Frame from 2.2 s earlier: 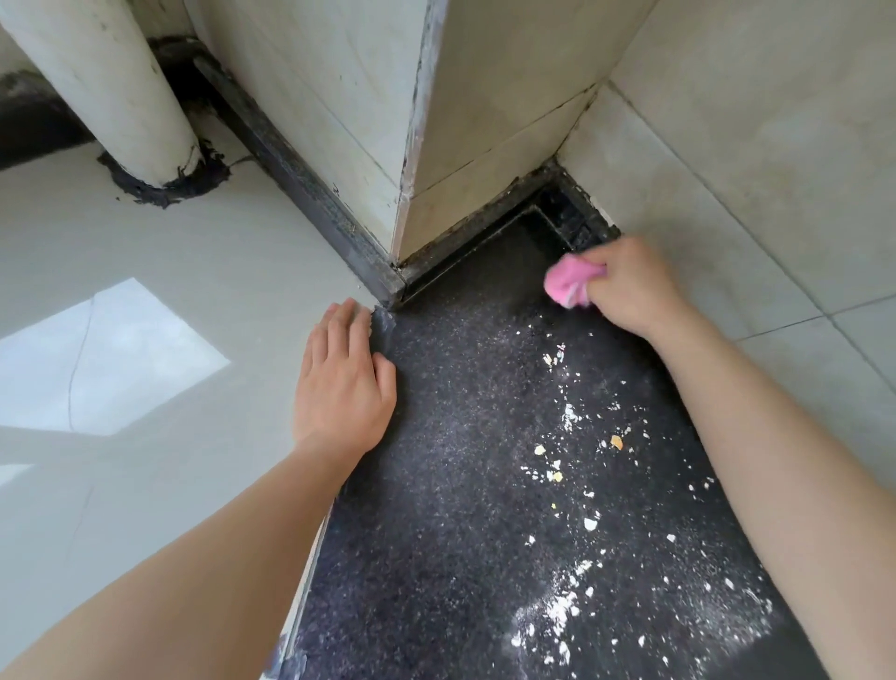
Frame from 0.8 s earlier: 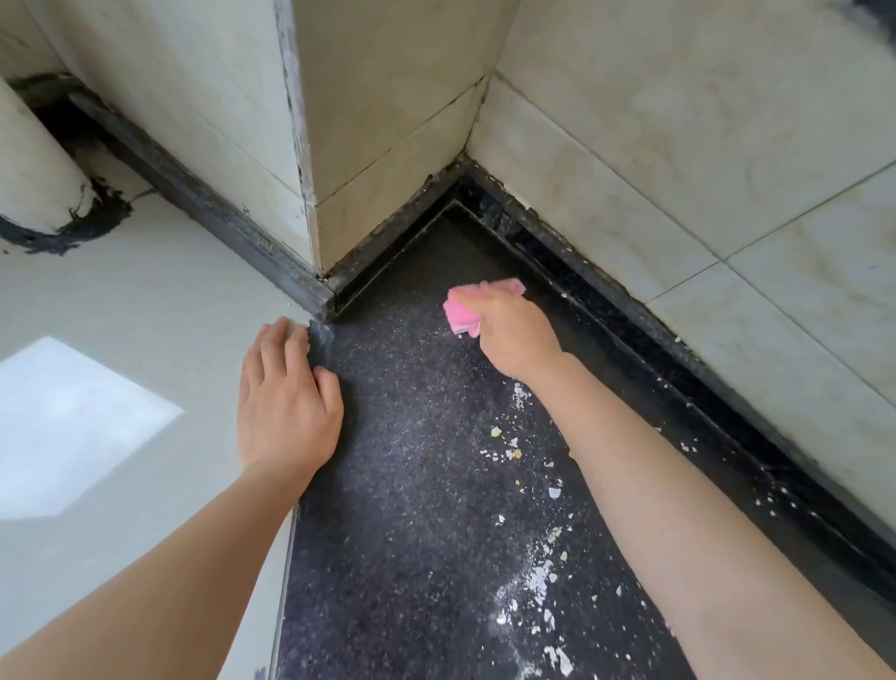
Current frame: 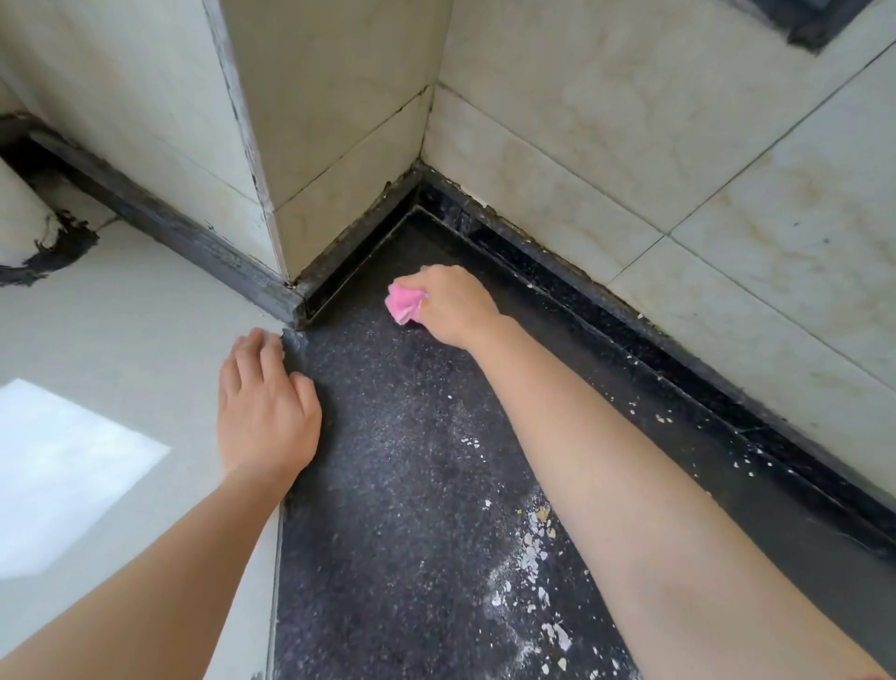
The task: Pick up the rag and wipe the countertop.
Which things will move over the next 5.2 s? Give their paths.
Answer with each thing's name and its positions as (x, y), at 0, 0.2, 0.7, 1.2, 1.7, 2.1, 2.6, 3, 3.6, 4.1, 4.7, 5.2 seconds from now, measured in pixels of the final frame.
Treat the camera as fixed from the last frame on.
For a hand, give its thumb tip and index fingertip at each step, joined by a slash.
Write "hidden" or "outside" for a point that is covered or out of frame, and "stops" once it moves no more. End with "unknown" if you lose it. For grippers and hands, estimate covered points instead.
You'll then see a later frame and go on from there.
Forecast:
pink rag: (405, 301) (414, 347) (540, 543) (470, 287) (596, 364) (617, 370) (603, 339) (576, 404) (558, 363) (606, 505) (823, 491) (775, 461)
pile of crumbs and powder: (535, 575) (535, 575) (585, 659) (597, 565) (597, 565) (597, 565) (597, 565) (597, 565) (597, 565) (610, 642) (594, 579) (594, 579)
left hand: (291, 372)/(271, 341) (291, 372)/(271, 339) (379, 396)/(362, 352) (453, 389)/(433, 354) (446, 394)/(430, 360) (445, 390)/(428, 360) (448, 392)/(428, 362) (447, 392)/(427, 362) (447, 390)/(430, 359) (470, 407)/(459, 370) (549, 432)/(539, 395) (557, 432)/(541, 396)
right hand: (436, 306)/(410, 313) (447, 364)/(415, 357) (583, 545)/(523, 531) (495, 294)/(468, 270) (618, 383)/(605, 365) (640, 394)/(620, 348) (627, 349)/(601, 337) (602, 416)/(571, 390) (590, 387)/(558, 378) (641, 523)/(596, 475) (821, 495)/(822, 509) (797, 480)/(776, 476)

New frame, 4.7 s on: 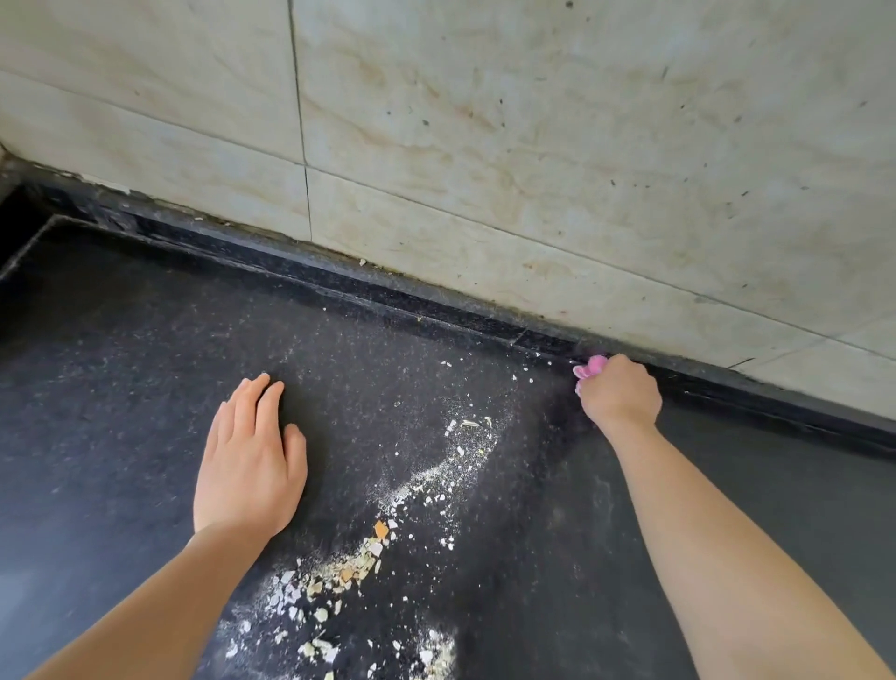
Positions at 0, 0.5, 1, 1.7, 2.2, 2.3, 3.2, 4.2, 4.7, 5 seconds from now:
pink rag: (589, 370) (543, 358) (489, 351) (515, 369) (441, 481) (476, 411) (424, 327) (368, 585) (422, 524) outside
pile of crumbs and powder: (357, 561) (357, 561) (357, 561) (357, 561) (361, 585) (363, 573) (363, 573) (370, 674) (380, 640) outside
left hand: (285, 424)/(272, 387) (288, 423)/(274, 387) (288, 421)/(274, 387) (287, 422)/(273, 388) (285, 423)/(270, 389) (286, 423)/(272, 389) (286, 422)/(275, 387) (160, 586)/(153, 527) outside outside
right hand: (589, 375)/(592, 387) (563, 370)/(550, 372) (504, 351)/(493, 365) (525, 368)/(495, 371) (474, 482)/(415, 476) (501, 420)/(456, 417) (448, 337)/(426, 333) (392, 582)/(342, 572) (452, 539)/(405, 529) outside

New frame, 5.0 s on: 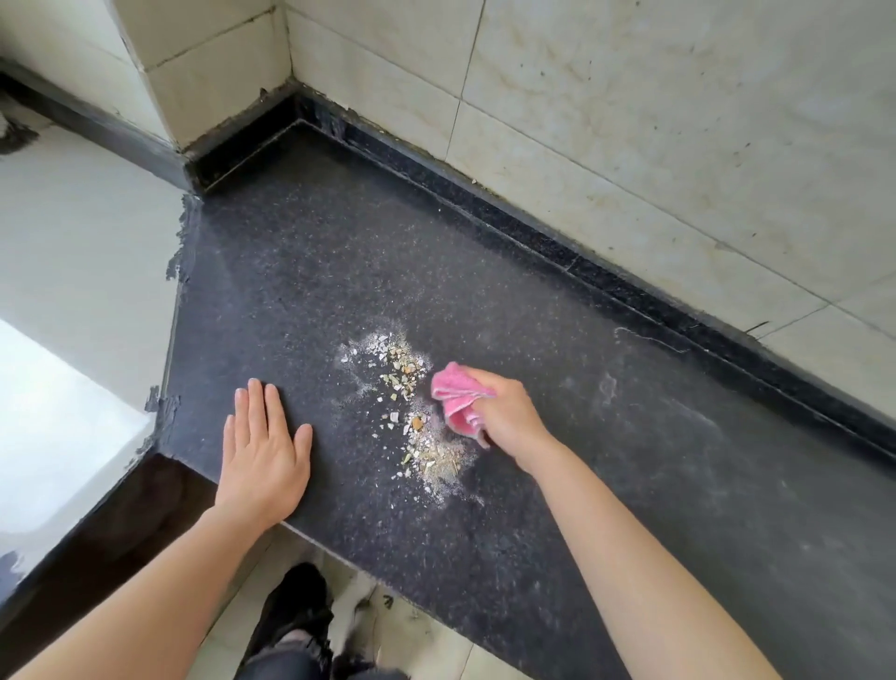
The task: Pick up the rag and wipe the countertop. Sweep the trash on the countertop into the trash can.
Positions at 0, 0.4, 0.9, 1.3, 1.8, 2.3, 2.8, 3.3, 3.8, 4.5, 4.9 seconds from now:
pink rag: (459, 400) (568, 360) (466, 350) (381, 285) (423, 374) (315, 337) (376, 435) (428, 465) (467, 485) outside hidden
pile of crumbs and powder: (416, 416) (398, 418) (398, 418) (398, 418) (398, 418) (398, 418) (409, 470) (407, 486) (420, 462) (429, 459) (429, 459)
left hand: (302, 419)/(264, 384) (307, 418)/(264, 382) (312, 418)/(270, 379) (309, 416)/(264, 378) (311, 417)/(267, 380) (308, 417)/(265, 379) (287, 437)/(269, 380) (302, 483)/(277, 430) (327, 513)/(298, 455) outside unknown
right hand: (458, 389)/(436, 385) (562, 350)/(556, 349) (486, 363)/(459, 334) (394, 288)/(370, 274) (437, 382)/(401, 373) (324, 340)/(293, 334) (393, 420)/(348, 424) (454, 457)/(404, 453) (484, 482)/(457, 471) outside unknown

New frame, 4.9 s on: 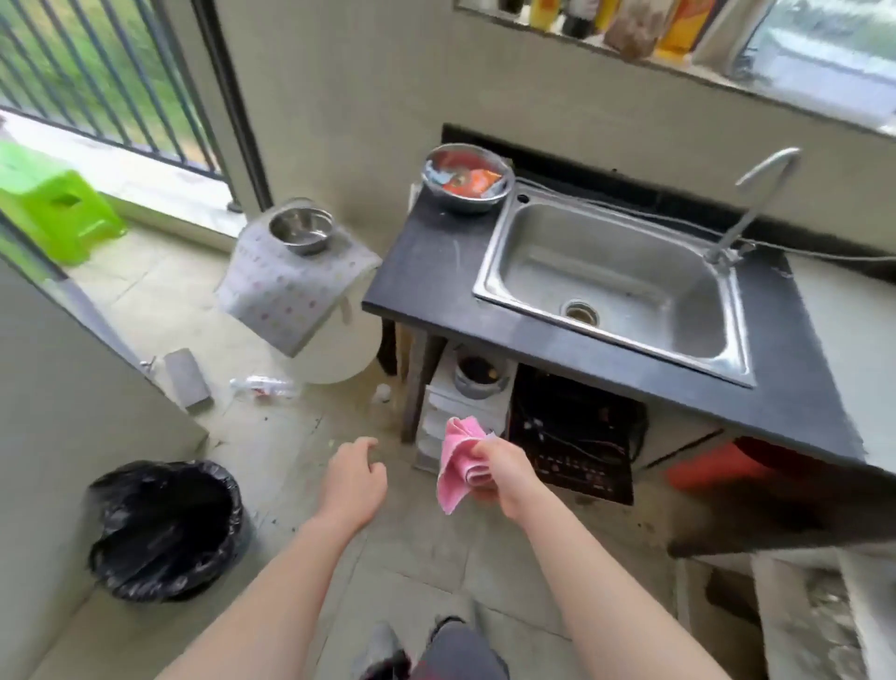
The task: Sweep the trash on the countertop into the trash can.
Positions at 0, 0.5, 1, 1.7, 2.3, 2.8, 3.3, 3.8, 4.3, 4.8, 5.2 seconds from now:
pink rag: (462, 460) (266, 468) (292, 468) (539, 583) outside outside outside outside outside outside outside
trash can with black liner: (168, 530) (168, 530) (174, 517) (387, 567) outside outside outside outside outside outside outside
left hand: (372, 463)/(374, 439) (197, 519)/(199, 533) (207, 534)/(207, 539) (361, 605)/(349, 608) outside outside outside outside outside outside outside
right hand: (473, 455)/(465, 446) (281, 459)/(270, 462) (303, 465)/(291, 447) (559, 581)/(550, 576) outside outside outside outside outside outside outside

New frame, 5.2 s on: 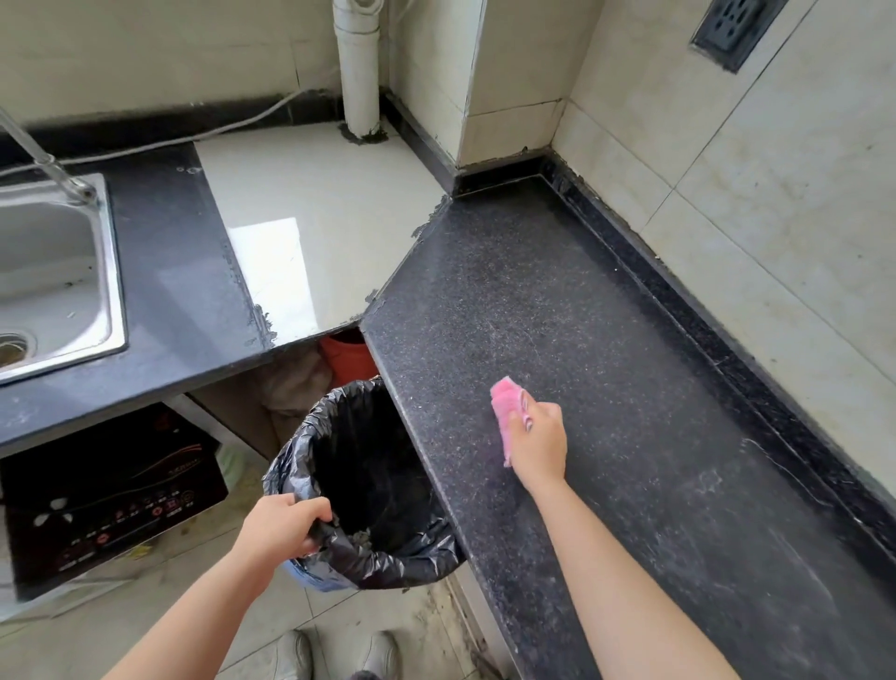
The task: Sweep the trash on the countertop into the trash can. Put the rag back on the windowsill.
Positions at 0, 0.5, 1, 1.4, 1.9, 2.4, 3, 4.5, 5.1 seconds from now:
pink rag: (508, 411) (333, 484) (99, 669) outside outside outside outside (208, 119) outside
trash can with black liner: (364, 488) (303, 511) outside outside outside outside hidden hidden hidden
left hand: (327, 517)/(310, 522) (283, 539)/(277, 543) outside outside outside outside outside (143, 103)/(164, 112) outside
right hand: (518, 406)/(515, 405) (328, 474)/(330, 471) (67, 659)/(103, 654) outside outside outside outside (245, 90)/(240, 96) outside

